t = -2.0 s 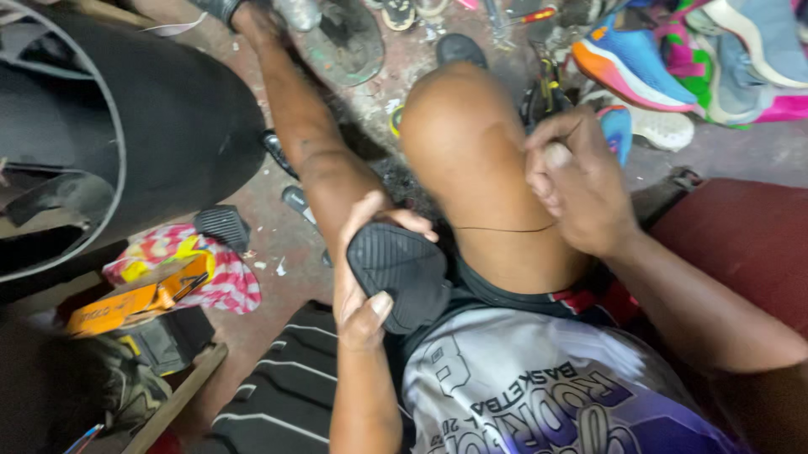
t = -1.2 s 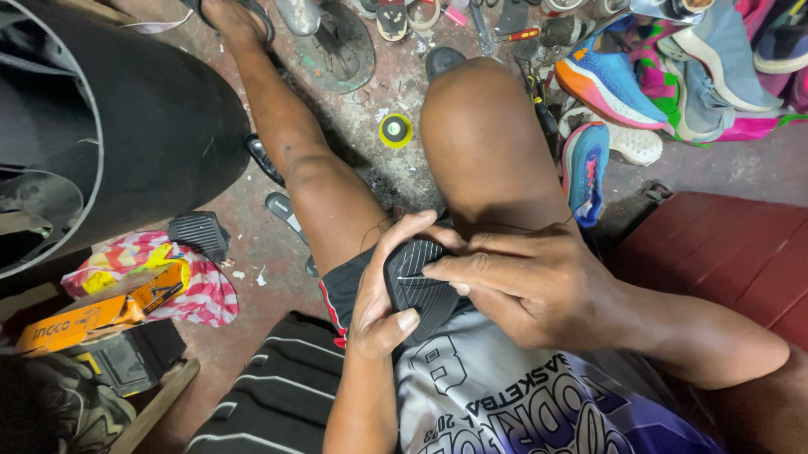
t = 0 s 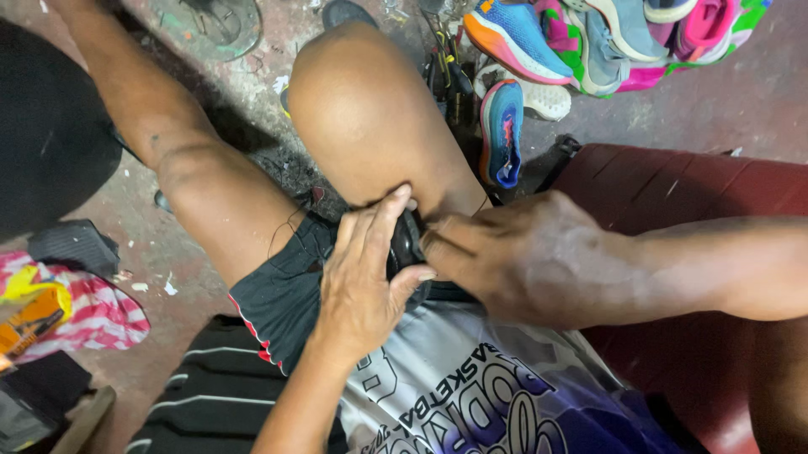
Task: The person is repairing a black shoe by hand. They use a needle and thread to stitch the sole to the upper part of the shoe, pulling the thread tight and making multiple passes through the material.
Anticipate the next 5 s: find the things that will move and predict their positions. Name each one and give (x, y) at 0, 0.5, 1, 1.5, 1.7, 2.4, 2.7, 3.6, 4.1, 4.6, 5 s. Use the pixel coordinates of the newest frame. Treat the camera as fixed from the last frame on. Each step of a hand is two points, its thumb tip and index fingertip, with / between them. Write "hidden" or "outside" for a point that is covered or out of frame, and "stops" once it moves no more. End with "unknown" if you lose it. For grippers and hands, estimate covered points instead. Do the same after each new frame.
black leather lace-up shoe: (407, 250) (421, 245) (388, 272) (413, 253) (411, 261) (391, 265) (391, 260) (387, 255) (391, 248) (391, 249) (399, 238)
wooden-handled stitching awl: (452, 243) (466, 239) (481, 235) (503, 202) (531, 195) stops
black stitching thread: (283, 231) (283, 231) (283, 231) (283, 231) (283, 231) hidden hidden (260, 358) (283, 237) (283, 239) (288, 233)
left hand: (441, 268)/(398, 184) (450, 266)/(412, 191) (274, 289)/(267, 253) (338, 298)/(332, 272) (351, 301)/(336, 276) (288, 320)/(282, 296) (217, 343)/(222, 340) (238, 394)/(237, 389) (294, 333)/(285, 321) (344, 338)/(338, 333) (332, 347)/(335, 338)
right hand: (473, 281)/(444, 243) (471, 273)/(467, 239) (497, 253)/(482, 225) (484, 232)/(490, 209) (405, 336)/(417, 274) (389, 281)/(412, 276) (387, 279)/(409, 276) (370, 286)/(377, 270) (373, 288)/(376, 271) (375, 295)/(381, 279) (369, 306)/(372, 288)

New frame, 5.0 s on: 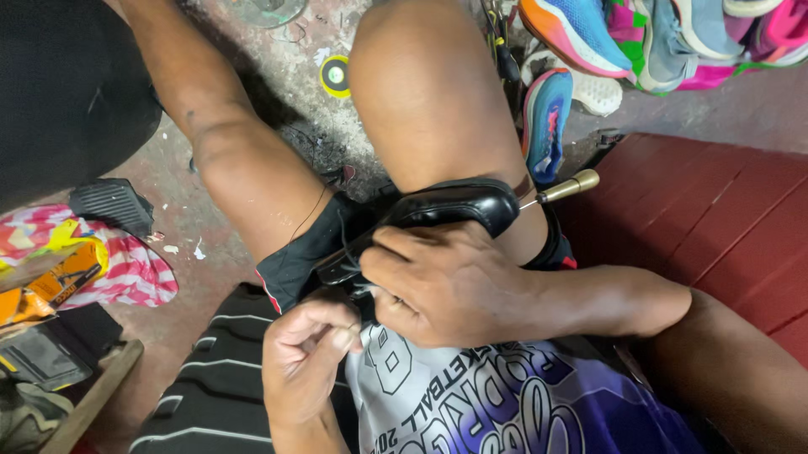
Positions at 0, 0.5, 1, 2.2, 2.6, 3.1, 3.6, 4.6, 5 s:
black leather lace-up shoe: (423, 224) (407, 234) (401, 260) (403, 254) (410, 249) (429, 230) (408, 236) stops
wooden-handled stitching awl: (563, 189) (563, 189) hidden (503, 205) (508, 201) (508, 210) (509, 224) (534, 212) (534, 212)
black stitching thread: (309, 212) (318, 204) (316, 201) (306, 206) (306, 203) hidden hidden (330, 318) (333, 311)
left hand: (348, 329)/(351, 321) (381, 296)/(379, 278) (404, 276)/(406, 243) (395, 277)/(395, 240) (398, 275)/(397, 238) (180, 371)/(175, 354) (299, 315)/(308, 297) (317, 327)/(327, 302) (324, 323)/(331, 297)
right hand: (390, 292)/(394, 274) (399, 321)/(404, 300) (494, 264)/(495, 225) (545, 229)/(533, 202) (547, 216)/(521, 184) (550, 210)/(535, 181) (476, 289)/(444, 225) (325, 315)/(311, 305) (327, 306)/(313, 301)

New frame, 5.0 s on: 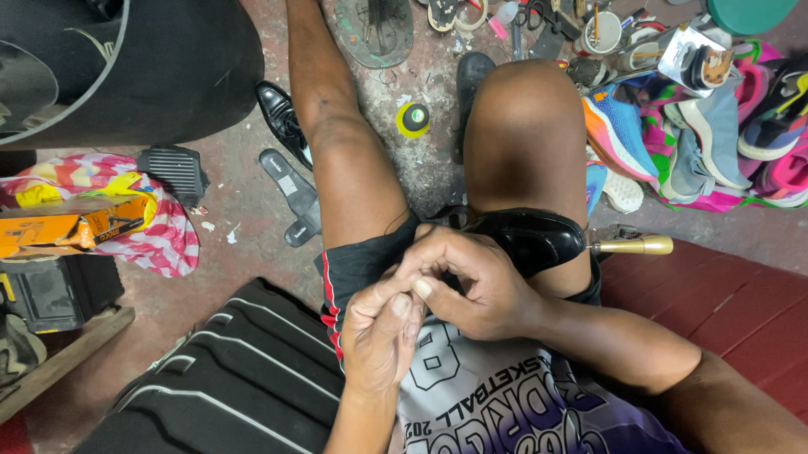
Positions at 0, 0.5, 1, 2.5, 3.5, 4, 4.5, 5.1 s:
black leather lace-up shoe: (511, 242) (511, 242) (511, 242) (511, 242) (511, 242) (508, 242) (469, 246) (470, 238)
black stitching thread: (412, 293) (410, 286) (408, 285) (410, 279) (404, 275) (391, 218) (370, 222) (362, 217)
left hand: (398, 302)/(413, 280) (398, 299)/(412, 270) (394, 295)/(413, 274) (405, 296)/(411, 260) (400, 293)/(411, 261) (378, 265)/(354, 248) (356, 267)/(353, 263) (413, 268)/(412, 254)
right hand: (418, 282)/(409, 273) (413, 280)/(408, 269) (412, 279)/(408, 269) (416, 265)/(409, 259) (412, 260)/(411, 255) (408, 298)/(412, 238) (462, 245)/(461, 221) (469, 242)/(469, 222)

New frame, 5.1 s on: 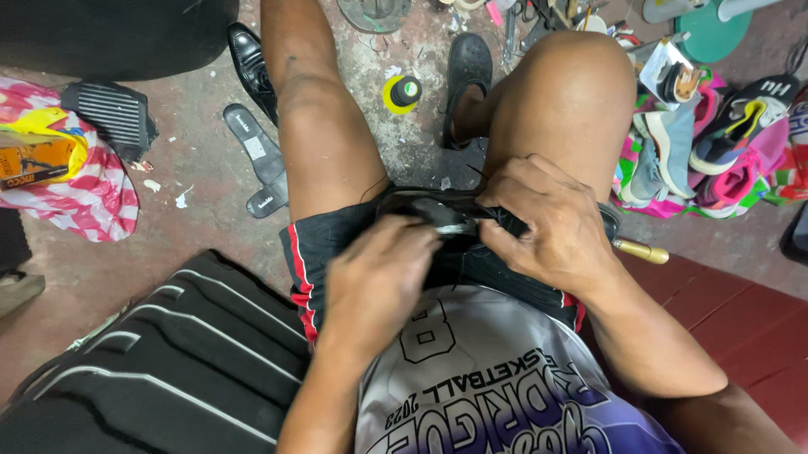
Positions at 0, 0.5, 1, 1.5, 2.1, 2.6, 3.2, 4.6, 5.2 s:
black leather lace-up shoe: (486, 219) (484, 222) (521, 212) (527, 214) (515, 223) (491, 240) (460, 242) (455, 248) (458, 237)
wooden-handled stitching awl: (640, 251) (640, 251) (640, 251) (640, 251) (640, 251) (640, 251) (612, 227) (605, 224) (597, 218)
black stitching thread: (372, 189) (385, 181) (423, 165) (411, 168) (467, 198) (508, 220) hidden hidden hidden
left hand: (425, 248)/(425, 233) (437, 255)/(434, 243) (426, 283)/(416, 283) (433, 261)/(436, 256) (449, 286)/(452, 265) (458, 277)/(470, 253) (431, 266)/(453, 230) (439, 268)/(444, 243) (452, 262)/(461, 236)
right hand: (487, 224)/(489, 203) (484, 233)/(487, 209) (488, 238)/(499, 225) (481, 259)/(487, 237) (485, 284)/(484, 257) (479, 302)/(478, 284) (611, 246)/(591, 237) (611, 237)/(627, 233) (601, 230)/(616, 220)

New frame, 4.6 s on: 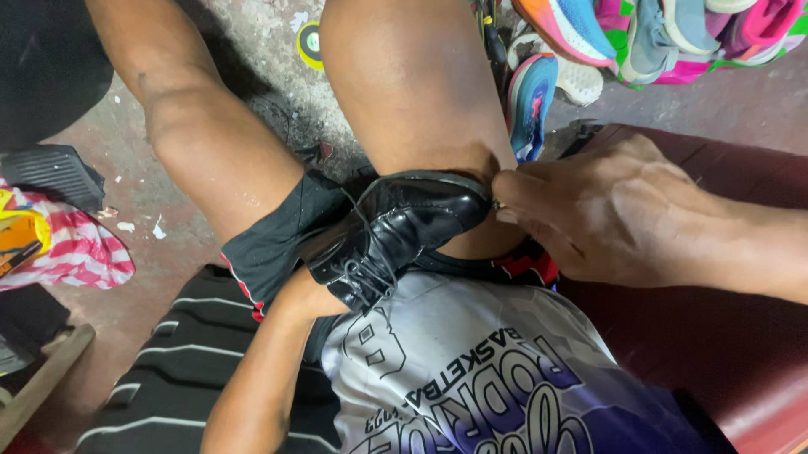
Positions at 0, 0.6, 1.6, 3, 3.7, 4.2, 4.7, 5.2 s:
black leather lace-up shoe: (398, 237) (389, 232) (379, 247) (451, 251) (429, 252) (502, 224) (466, 223) (473, 198)
wooden-handled stitching awl: (502, 204) (493, 198) (495, 166) (522, 191) (526, 162) (594, 174) hidden hidden
black stitching thread: hidden hidden (469, 191) (485, 203) (474, 208) (479, 175) (483, 147) (497, 156)
left hand: (387, 264)/(387, 233) (392, 259)/(396, 226) (402, 257)/(408, 235) (449, 193)/(443, 190) (409, 215)/(392, 164) (506, 250)/(524, 149) (501, 246)/(466, 116) (503, 219)/(449, 85)
right hand: (513, 219)/(528, 211) (503, 210)/(515, 195) (483, 204)/(550, 139) (490, 225)/(481, 184) (511, 190)/(505, 196) (546, 208)/(535, 210) outside (551, 139)/(532, 130)

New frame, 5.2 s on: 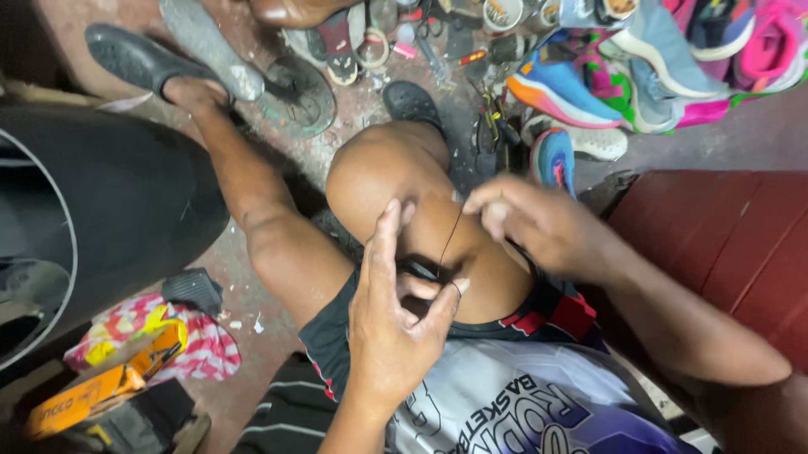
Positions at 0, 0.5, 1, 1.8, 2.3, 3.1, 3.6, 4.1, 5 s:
black leather lace-up shoe: (420, 275) (420, 283) (395, 322) (392, 312) (392, 318) (387, 322) (378, 326) (380, 318) (386, 319)
wooden-handled stitching awl: hidden hidden (465, 271) (454, 264) (458, 258) (450, 265) (444, 270) (448, 265) (492, 279)
black stitching thread: (451, 236) (453, 227) (464, 231) (449, 257) (450, 255) (473, 207) (318, 392) (356, 347) (444, 244)
left hand: (455, 287)/(382, 204) (450, 292)/(383, 209) (293, 334)/(302, 315) (349, 322)/(352, 312) (263, 341)/(276, 332) (356, 355)/(350, 386) (296, 392)/(300, 407) (361, 372)/(353, 361) (361, 359)/(366, 359)
right hand: (508, 211)/(489, 207) (479, 283)/(447, 251) (442, 309)/(411, 256) (430, 295)/(408, 263) (434, 289)/(415, 257) (426, 305)/(402, 261) (416, 305)/(396, 261) (421, 303)/(400, 258) (468, 317)/(435, 231)

